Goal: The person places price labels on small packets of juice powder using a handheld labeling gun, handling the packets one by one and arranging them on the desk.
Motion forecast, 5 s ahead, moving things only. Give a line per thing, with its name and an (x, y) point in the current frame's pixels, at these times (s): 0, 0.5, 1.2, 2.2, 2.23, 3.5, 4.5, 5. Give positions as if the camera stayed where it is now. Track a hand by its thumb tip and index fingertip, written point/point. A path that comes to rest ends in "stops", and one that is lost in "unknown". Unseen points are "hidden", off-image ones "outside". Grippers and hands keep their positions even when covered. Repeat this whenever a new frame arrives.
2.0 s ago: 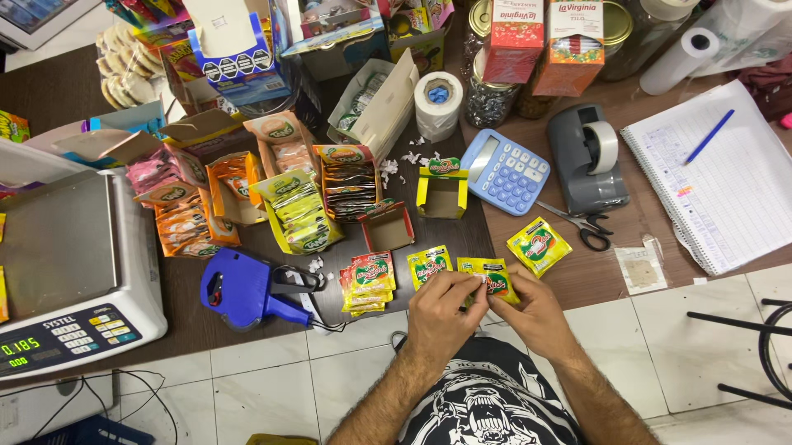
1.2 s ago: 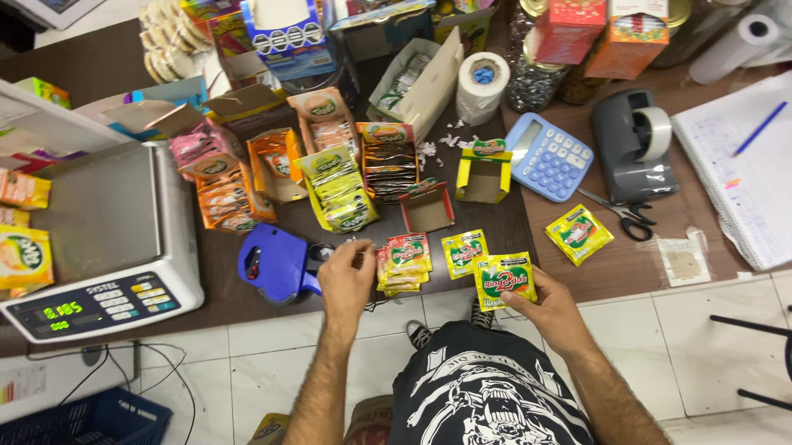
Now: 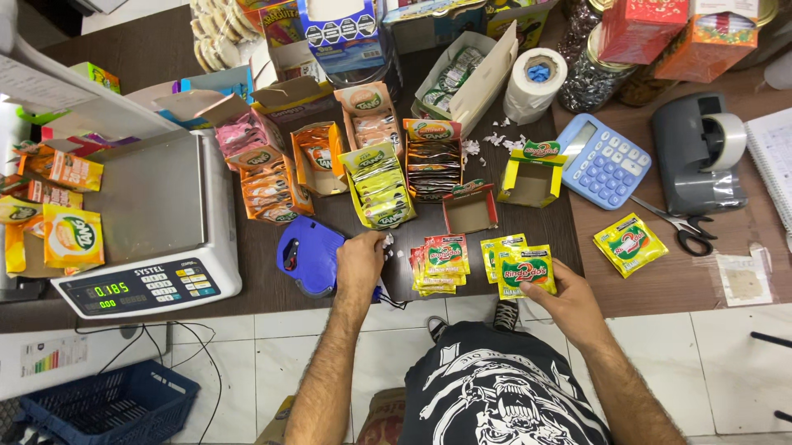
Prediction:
yellow juice powder packet: (525, 272) (527, 265) (519, 251) stops
yellow juice powder packet: (629, 244) (629, 244) (629, 244) (628, 251) (629, 252) (622, 261) (584, 259) (536, 263)
left hand: (378, 243)/(385, 237) (380, 244)/(376, 247) (387, 247)/(390, 246) (388, 248)/(391, 241) (390, 247)/(390, 243) (620, 268)/(623, 259) (431, 255)/(433, 247) (373, 243)/(377, 235)
right hand: (520, 291)/(521, 280) (522, 280)/(527, 269) (532, 262)/(546, 241) (633, 259)/(649, 235) (635, 257)/(650, 237) (610, 274)/(612, 259) (585, 261)/(586, 250) (546, 263)/(546, 253)

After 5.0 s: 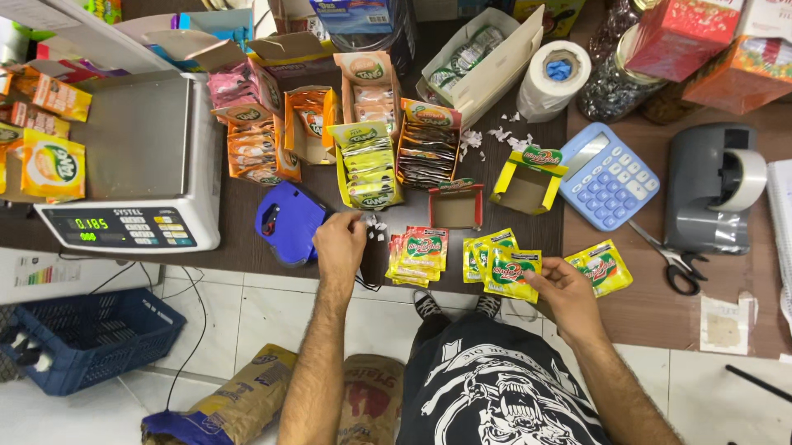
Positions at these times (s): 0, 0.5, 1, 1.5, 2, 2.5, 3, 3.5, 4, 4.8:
yellow juice powder packet: (514, 273) (496, 253) (493, 253) (493, 253) (493, 253) (493, 253) (493, 253) (493, 253) (493, 253) hidden
yellow juice powder packet: (599, 268) (599, 268) (592, 281) (565, 298) (565, 296) (569, 287) (569, 287) (555, 292) (510, 267) (496, 248)
left hand: (356, 221)/(362, 214) (447, 289)/(459, 282) (513, 308)/(520, 301) (566, 302)/(557, 294) (564, 299)/(563, 296) (571, 291)/(571, 286) (569, 293)/(570, 290) (458, 263)/(464, 259) (352, 224)/(355, 216) (310, 240)/(283, 229)
right hand: (526, 273)/(529, 263) (512, 259)/(532, 243) (584, 289)/(620, 266) (554, 308)/(564, 293) (555, 307)/(562, 294) (561, 296)/(568, 283) (565, 296)/(576, 276) (568, 295)/(575, 281) (516, 267)/(522, 252) (521, 254)/(532, 236)

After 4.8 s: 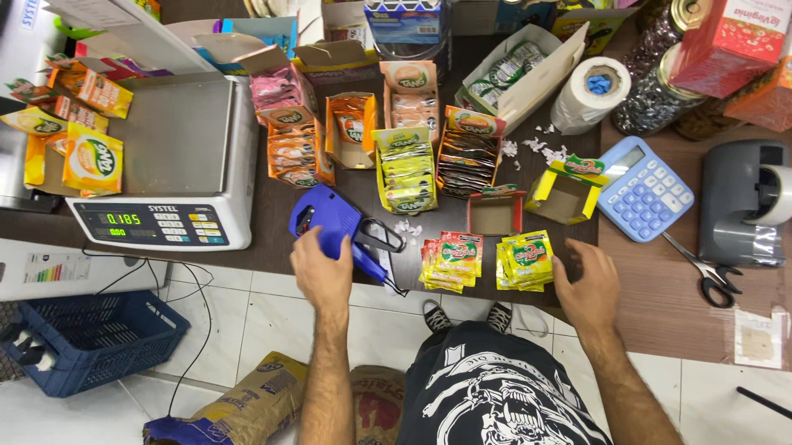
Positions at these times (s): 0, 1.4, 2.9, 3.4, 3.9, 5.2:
blue labeling gun: (329, 222) (302, 275) (636, 346) (672, 351) (678, 368) (630, 313)
yellow juice powder packet: (527, 256) (527, 256) (527, 256) (527, 256) (531, 251) (592, 232)
left hand: (345, 239)/(319, 227) (304, 316)/(271, 278) outside (645, 405)/(643, 353) (532, 264)/(506, 245) (596, 261)/(596, 235)
right hand: (555, 260)/(567, 241) (388, 319)/(382, 289) (599, 416)/(615, 383) (614, 410)/(628, 383) (602, 406)/(605, 382) (611, 372)/(596, 346)

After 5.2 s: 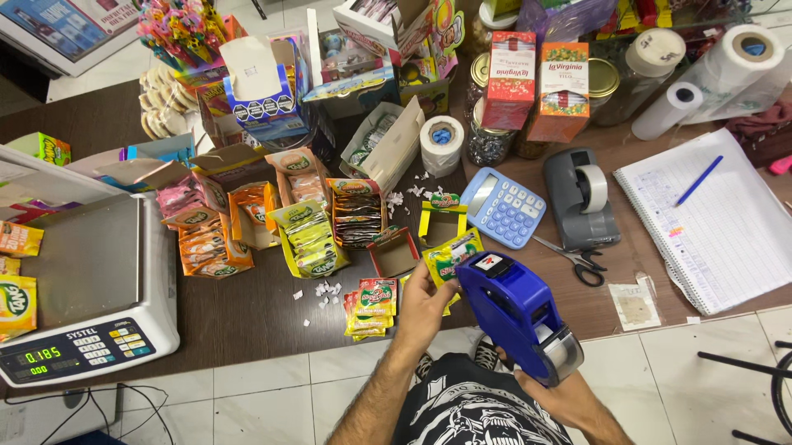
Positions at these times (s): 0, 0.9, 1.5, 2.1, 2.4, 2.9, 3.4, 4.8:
blue labeling gun: (517, 315) (556, 307) (557, 312) (556, 315) (556, 315) (552, 315) (533, 312) (520, 317)
yellow juice powder packet: hidden (426, 287) (426, 287) (426, 287) (426, 287) (426, 287) (431, 285) (458, 254)
yellow juice powder packet: (452, 257) (443, 213) (443, 217) (447, 215) (446, 218) (443, 224) (441, 230) hidden
left hand: (459, 280)/(455, 258) (438, 222)/(439, 218) (437, 217)/(434, 209) (438, 220)/(432, 226) (430, 222)/(431, 219) (432, 227)/(427, 217) (411, 306)/(418, 277) (456, 272)/(444, 246)
right hand: (516, 372)/(500, 353) (540, 365)/(531, 350) (541, 369)/(532, 351) (539, 370)/(525, 354) (541, 372)/(535, 360) (538, 373)/(528, 351) (523, 367)/(509, 353) (521, 375)/(508, 354)

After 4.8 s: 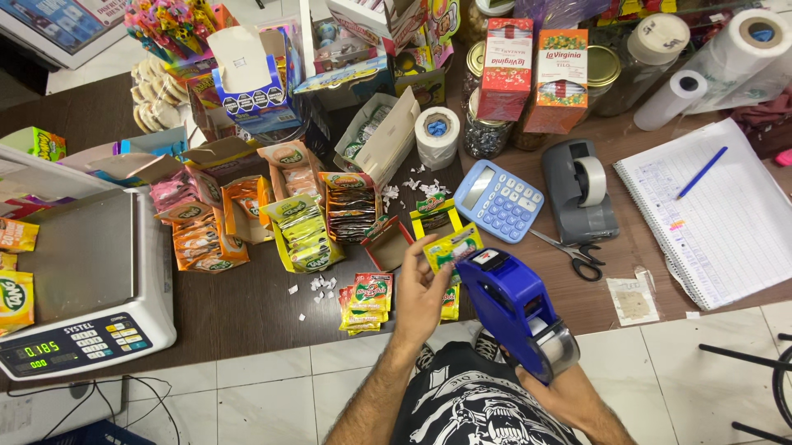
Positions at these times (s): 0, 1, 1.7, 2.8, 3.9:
blue labeling gun: (516, 311) (546, 306) (547, 304) (547, 304) (546, 312)
yellow juice powder packet: (452, 248) (440, 214) (429, 205) (436, 202) hidden
red juice powder packet: (371, 292) (371, 292) (371, 292) (370, 282) (362, 273)
left hand: (450, 267)/(438, 241) (435, 221)/(433, 213) (442, 236)/(448, 223) (451, 222)/(445, 228) (419, 218)/(427, 179)
right hand: (517, 369)/(504, 348) (533, 361)/(522, 345) (535, 358)/(522, 340) (533, 360)/(521, 343) (534, 368)/(522, 349)

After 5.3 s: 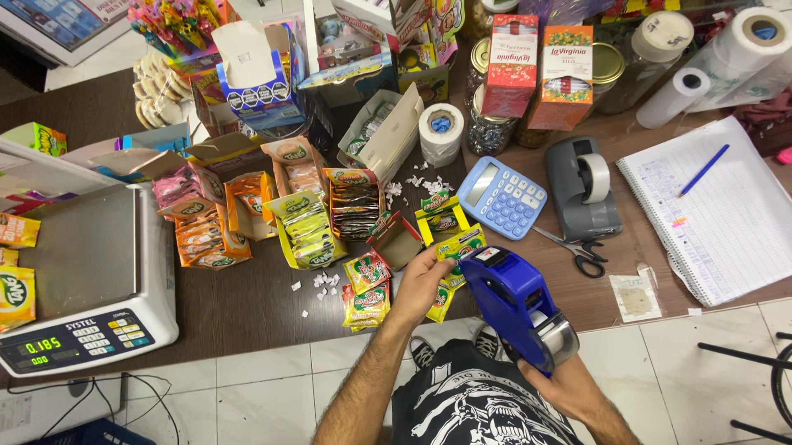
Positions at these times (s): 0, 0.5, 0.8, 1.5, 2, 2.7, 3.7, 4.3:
blue labeling gun: (517, 307) (541, 306) (552, 301) (555, 303) (554, 304) (553, 302) (552, 302) (533, 312)
yellow juice powder packet: (459, 248) (453, 249) (435, 225) (455, 219) (451, 228) hidden (453, 237) (453, 237)
small yellow display box: (441, 219) (441, 219) (441, 219) (457, 223) (455, 226) (454, 230) (450, 233) (454, 238)
left hand: (453, 260)/(463, 246) (443, 245)/(440, 239) (430, 218)/(430, 208) (453, 224)/(452, 218) (456, 224)/(447, 214) (443, 248)/(445, 228) (460, 264)/(457, 257) (435, 307)/(419, 273)
right hand: (521, 362)/(508, 342) (532, 362)/(519, 343) (540, 358)/(530, 337) (542, 357)/(529, 339) (542, 361)/(531, 344) (539, 357)/(527, 339) (539, 357)/(528, 338) (528, 366)/(514, 351)

